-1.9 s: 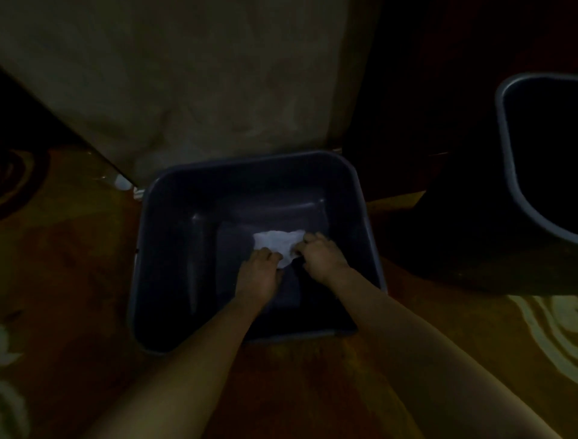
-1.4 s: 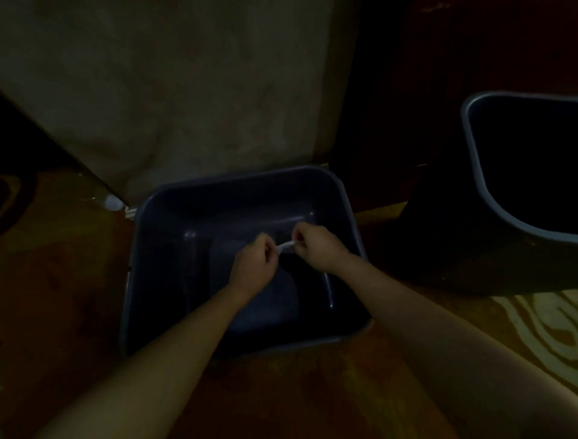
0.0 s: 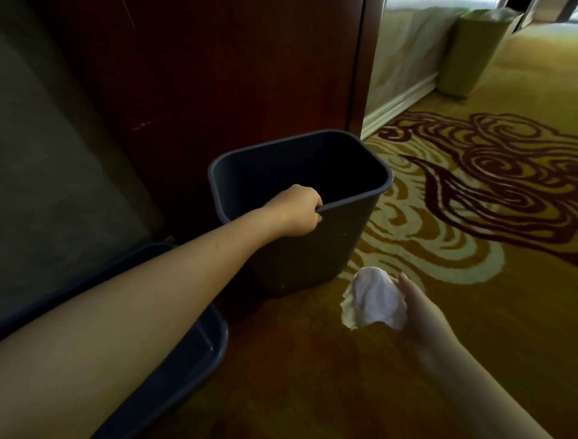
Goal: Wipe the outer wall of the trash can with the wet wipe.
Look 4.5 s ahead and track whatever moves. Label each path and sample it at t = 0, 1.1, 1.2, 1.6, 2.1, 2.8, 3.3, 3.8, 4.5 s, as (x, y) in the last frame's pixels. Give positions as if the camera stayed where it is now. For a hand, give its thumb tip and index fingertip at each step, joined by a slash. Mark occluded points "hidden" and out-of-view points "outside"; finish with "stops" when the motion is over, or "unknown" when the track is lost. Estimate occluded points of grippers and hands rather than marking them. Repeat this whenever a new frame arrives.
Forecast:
white wet wipe: (373, 299) (357, 174) (357, 185) (434, 261) (302, 242) (421, 223) (336, 202) (410, 221) (424, 209)
gray plastic trash can: (301, 213) (358, 248) (358, 253) (344, 262) (347, 271) (344, 269) (342, 275) (340, 277) (335, 224)
left hand: (322, 215)/(321, 211) (314, 199)/(327, 206) (309, 209)/(322, 215) (286, 224)/(293, 225) (270, 220)/(283, 234) (275, 222)/(282, 231) (275, 224)/(286, 231) (291, 182)/(286, 190) (270, 170)/(285, 168)
right hand: (395, 278)/(378, 289) (333, 193)/(343, 157) (335, 203)/(344, 170) (445, 259)/(442, 253) (290, 260)/(284, 226) (428, 226)/(416, 228) (335, 193)/(338, 208) (414, 215)/(411, 220) (433, 203)/(426, 199)

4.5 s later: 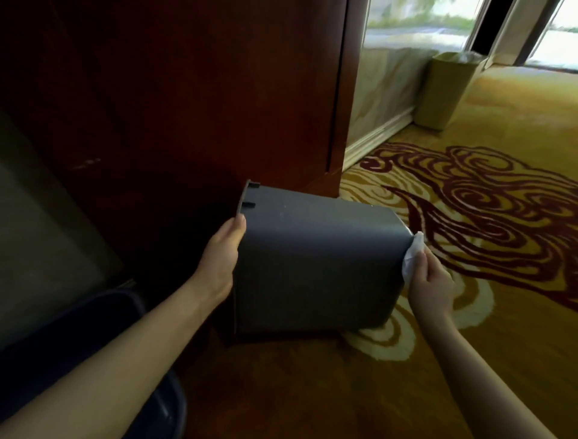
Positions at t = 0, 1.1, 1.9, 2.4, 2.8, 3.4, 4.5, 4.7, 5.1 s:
white wet wipe: (413, 255) (400, 260) (298, 254) (406, 263) (268, 252) (402, 258) (294, 260) (302, 269) (377, 266)
gray plastic trash can: (318, 262) (316, 284) (335, 303) (335, 307) (341, 324) (344, 316) (319, 309) (322, 306) (314, 304)
left hand: (242, 212)/(260, 210) (230, 228)/(246, 242) (243, 250)/(253, 248) (252, 230)/(260, 240) (242, 241)/(257, 258) (274, 239)/(280, 246) (261, 271)/(256, 258) (268, 309)/(251, 271) (269, 312)/(253, 269)
right hand: (422, 250)/(414, 243) (388, 271)/(392, 246) (292, 266)/(287, 229) (411, 263)/(410, 244) (272, 249)/(266, 249) (415, 254)/(406, 255) (302, 258)/(294, 252) (277, 279)/(276, 257) (371, 270)/(367, 260)

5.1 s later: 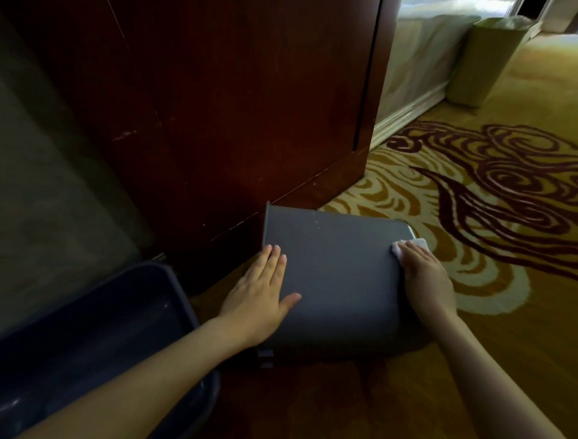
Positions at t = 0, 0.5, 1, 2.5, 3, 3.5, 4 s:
white wet wipe: (409, 247) (310, 217) (402, 230) (326, 233) (423, 258) (338, 249) (443, 245)
gray plastic trash can: (343, 282) (347, 282) (339, 282) (352, 276) (346, 295) (357, 296) (354, 295)
left hand: (298, 288)/(281, 246) (298, 291)/(281, 247) (288, 248)/(281, 217) (266, 251)/(284, 243) (263, 261)/(281, 261) (276, 237)/(285, 229) (278, 230)/(284, 220)
right hand: (402, 251)/(398, 241) (293, 224)/(286, 212) (385, 226)/(387, 220) (301, 249)/(294, 220) (427, 249)/(419, 237) (314, 255)/(302, 228) (449, 241)/(447, 226)

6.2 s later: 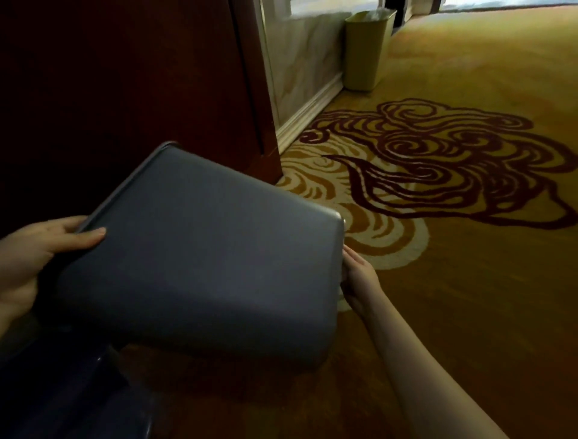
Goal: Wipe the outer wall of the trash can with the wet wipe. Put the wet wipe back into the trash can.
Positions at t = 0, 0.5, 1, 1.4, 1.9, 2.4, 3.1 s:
white wet wipe: hidden (371, 235) (353, 281) (342, 262) (232, 224) (156, 246) (179, 279)
gray plastic trash can: hidden hidden (232, 215) (234, 224) (170, 266) (186, 273) (186, 273)
right hand: (336, 248)/(330, 242) (371, 230)/(366, 221) (363, 261)/(357, 247) (353, 241)/(344, 236) (228, 192)/(215, 202) (134, 229)/(137, 233) (181, 275)/(182, 265)

